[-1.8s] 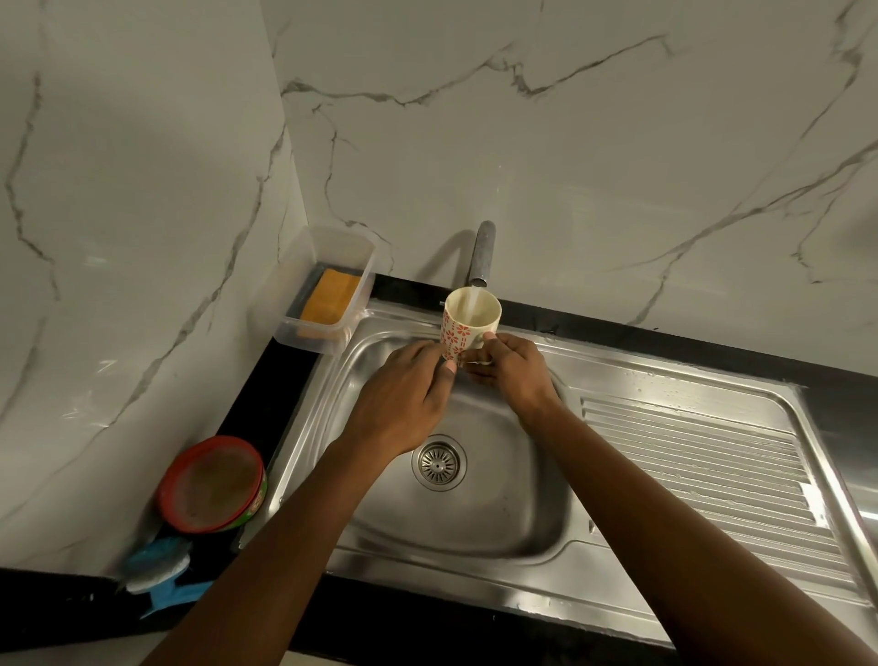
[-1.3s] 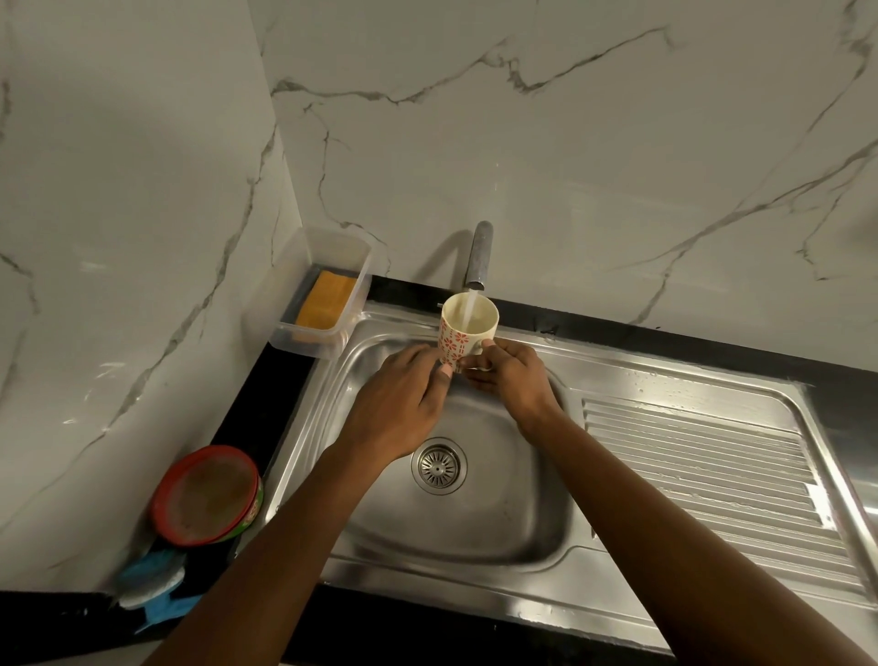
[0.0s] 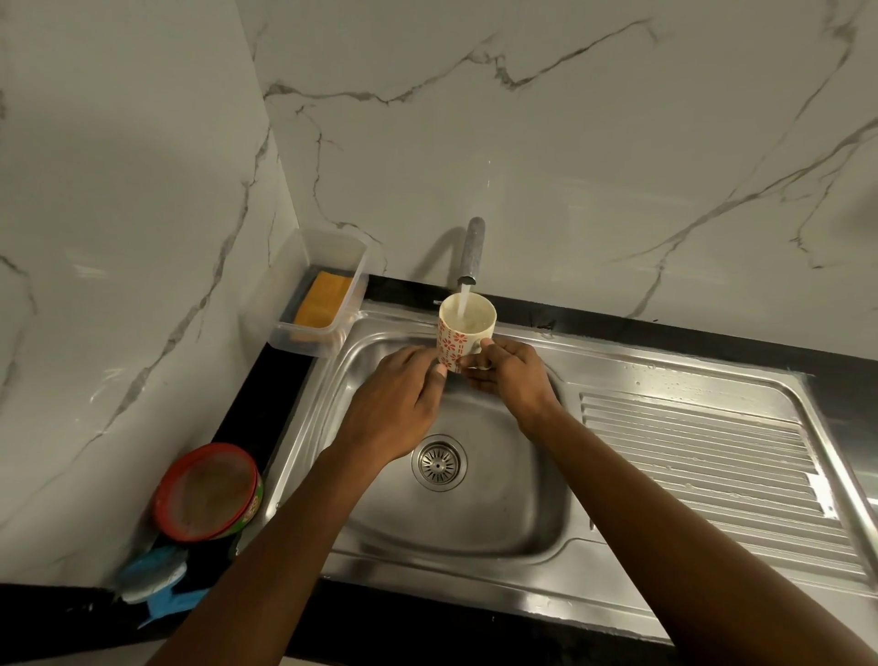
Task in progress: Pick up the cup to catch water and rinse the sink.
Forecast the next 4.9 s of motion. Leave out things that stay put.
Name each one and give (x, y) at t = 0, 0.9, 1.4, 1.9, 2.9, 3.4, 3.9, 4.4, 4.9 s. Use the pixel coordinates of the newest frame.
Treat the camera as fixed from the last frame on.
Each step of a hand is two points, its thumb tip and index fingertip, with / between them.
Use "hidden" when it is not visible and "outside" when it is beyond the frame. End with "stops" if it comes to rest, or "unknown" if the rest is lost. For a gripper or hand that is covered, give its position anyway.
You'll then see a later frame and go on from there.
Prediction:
cream mug with red flowers: (464, 330) (826, 537) outside outside outside (823, 398) (801, 392) (800, 389) (722, 378)
left hand: (436, 364)/(439, 352) (721, 525)/(722, 503) (835, 571)/(837, 529) (819, 532)/(800, 478) (818, 461)/(800, 417) (792, 428)/(763, 392) (721, 407)/(677, 376) (756, 417)/(741, 389) (648, 396)/(620, 365)
right hand: (486, 343)/(469, 345) outside/(839, 571) outside outside outside (824, 375)/(838, 395) (815, 370)/(814, 390) (800, 369)/(819, 390) (704, 361)/(728, 365)

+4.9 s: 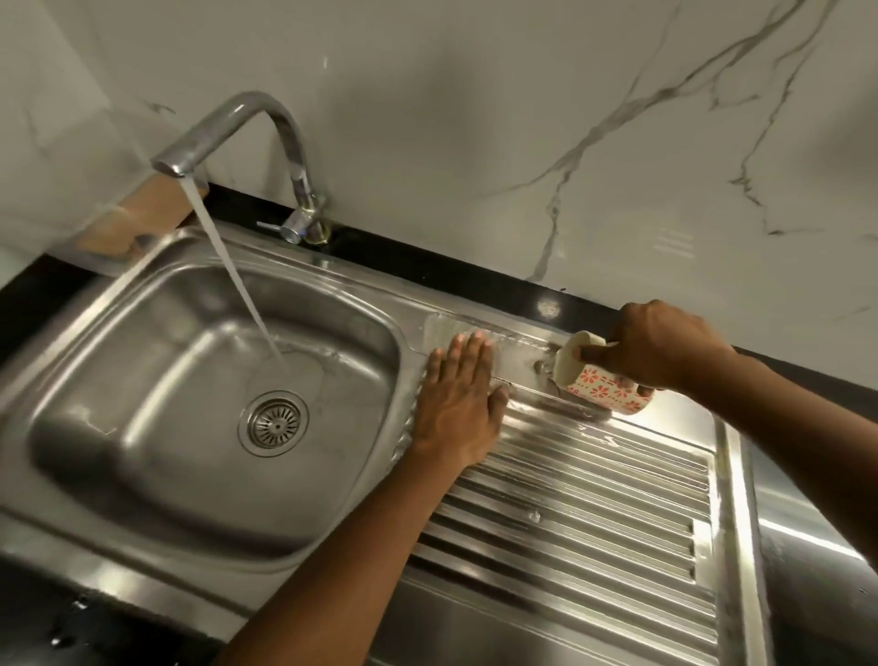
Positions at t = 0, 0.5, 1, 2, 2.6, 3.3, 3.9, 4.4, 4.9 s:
cream mug with red flowers: (599, 375) (663, 407) (722, 517) (789, 641) (676, 601) outside (764, 636) (790, 617) (575, 512)
left hand: (504, 383)/(486, 338) (610, 470)/(595, 412) (664, 543)/(656, 485) (699, 624)/(692, 551) (501, 516)/(486, 454) (706, 642)/(728, 561) (548, 472)/(529, 415) (673, 448)/(660, 399) (438, 385)/(421, 344)
right hand: (576, 347)/(616, 357) (680, 380)/(702, 419) (700, 485)/(740, 493) (767, 602)/(849, 650) (694, 566)/(717, 628) outside (784, 591)/(794, 662) (835, 584)/(821, 651) (616, 500)/(610, 565)

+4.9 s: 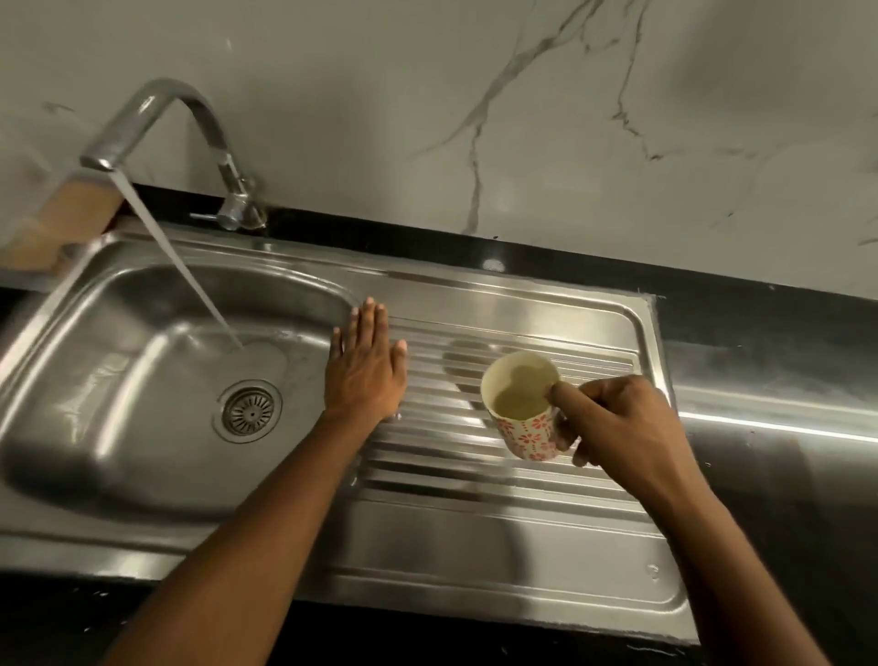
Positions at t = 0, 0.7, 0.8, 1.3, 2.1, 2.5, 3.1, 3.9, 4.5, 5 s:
cream mug with red flowers: (525, 404) (208, 319) (171, 300) (138, 250) (122, 229) (127, 229) (134, 235) (132, 237) (125, 230) (176, 272)
left hand: (398, 338)/(376, 306) (143, 343)/(168, 354) (109, 331)/(130, 353) (32, 277)/(21, 318) (46, 255)/(72, 285) (55, 254)/(76, 285) (56, 255)/(82, 283) (34, 259)/(74, 287) (55, 268)/(59, 308) (131, 326)/(159, 327)
right hand: (555, 386)/(557, 436) (234, 305)/(231, 336) (198, 286)/(193, 311) (153, 237)/(166, 269) (144, 222)/(145, 251) (152, 224)/(147, 254) (161, 226)/(153, 251) (156, 228)/(155, 255) (152, 222)/(143, 238) (206, 266)/(199, 293)

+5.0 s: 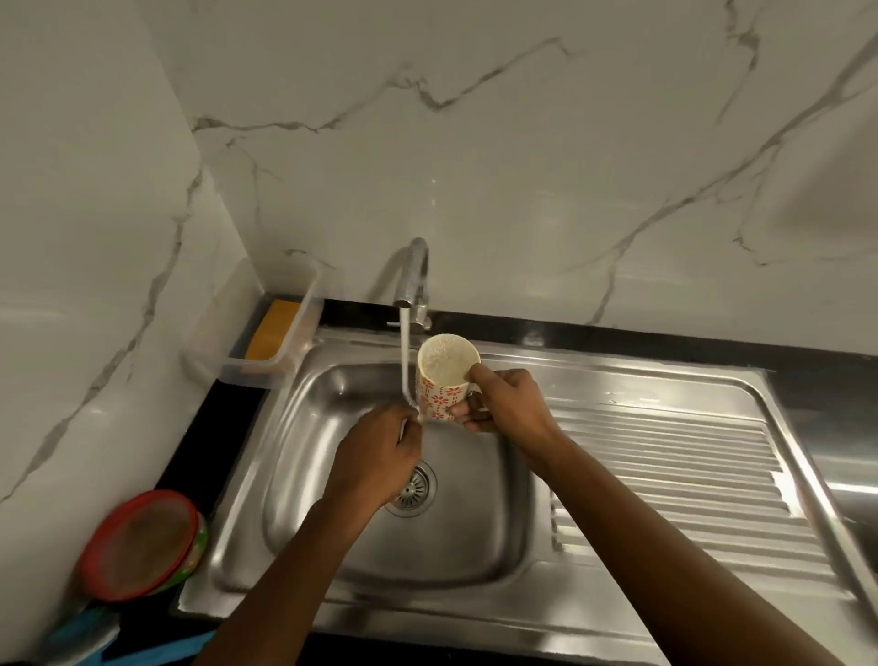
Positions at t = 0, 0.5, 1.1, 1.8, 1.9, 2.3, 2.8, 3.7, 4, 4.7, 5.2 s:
cream mug with red flowers: (446, 376) (751, 529) (814, 537) outside outside (818, 456) (810, 428) (738, 420) (753, 415) (671, 400) (760, 424)
left hand: (412, 418)/(423, 417) (651, 544)/(656, 494) (784, 574)/(772, 534) (791, 491)/(772, 451) (786, 475)/(766, 437) (649, 431)/(611, 400) (767, 465)/(737, 432) (665, 426)/(642, 388) (706, 437)/(694, 398) (609, 423)/(564, 397) (635, 412)/(604, 381)
right hand: (472, 371)/(459, 390) (790, 532)/(776, 566) (833, 528)/(870, 581) outside outside (828, 432)/(833, 470) (836, 406)/(828, 434) (756, 398)/(753, 422) (766, 395)/(769, 418) (669, 381)/(681, 401) (782, 409)/(781, 432)

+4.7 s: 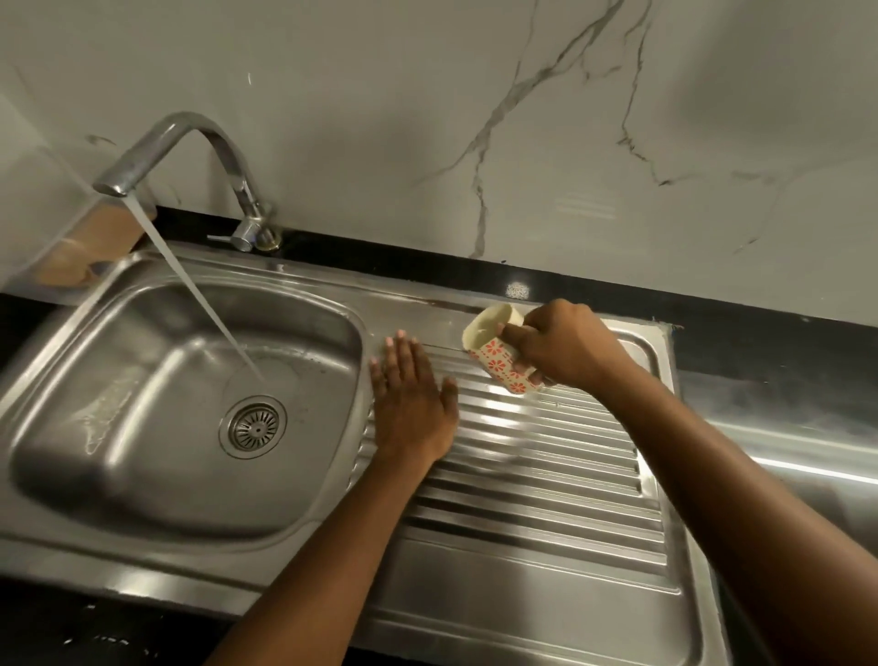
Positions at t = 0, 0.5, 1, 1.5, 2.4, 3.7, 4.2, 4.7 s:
cream mug with red flowers: (502, 347) (598, 384) (695, 516) (735, 594) (395, 629) (181, 416) (193, 470) (120, 388)
left hand: (450, 372)/(410, 338) (486, 362)/(465, 324) (639, 506)/(637, 449) (466, 481)/(450, 427) (331, 561)/(329, 491) (57, 479)/(75, 479) (126, 519)/(127, 532) (70, 399)/(96, 374)
right hand: (498, 323)/(519, 351) (622, 367)/(622, 396) (700, 500)/(732, 559) (775, 602)/(763, 645) (419, 609)/(425, 665) (175, 414)/(218, 425) (171, 452)/(234, 444) (122, 374)/(142, 408)

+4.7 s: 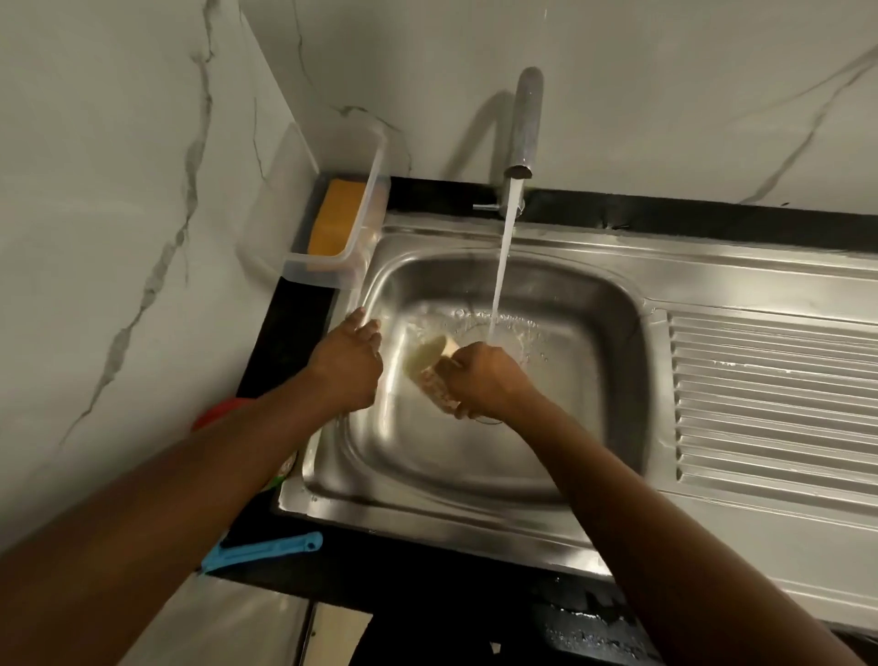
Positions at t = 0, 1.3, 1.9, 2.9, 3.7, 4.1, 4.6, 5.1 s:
cream mug with red flowers: (436, 371) (544, 378) (510, 325) (527, 421) (576, 425) (563, 379) (527, 372) (526, 328)
left hand: (367, 380)/(369, 354) (437, 390)/(445, 381) (438, 373)/(443, 363) (443, 409)/(450, 402) (559, 480)/(565, 478) (540, 490)/(523, 507) (458, 390)/(466, 396) (475, 232)/(467, 215)
right hand: (441, 357)/(455, 388) (553, 401)/(539, 394) (518, 331)/(503, 343) (547, 435)/(512, 427) (595, 449)/(589, 426) (581, 378)/(598, 405) (548, 374)/(540, 402) (548, 339)/(529, 369)

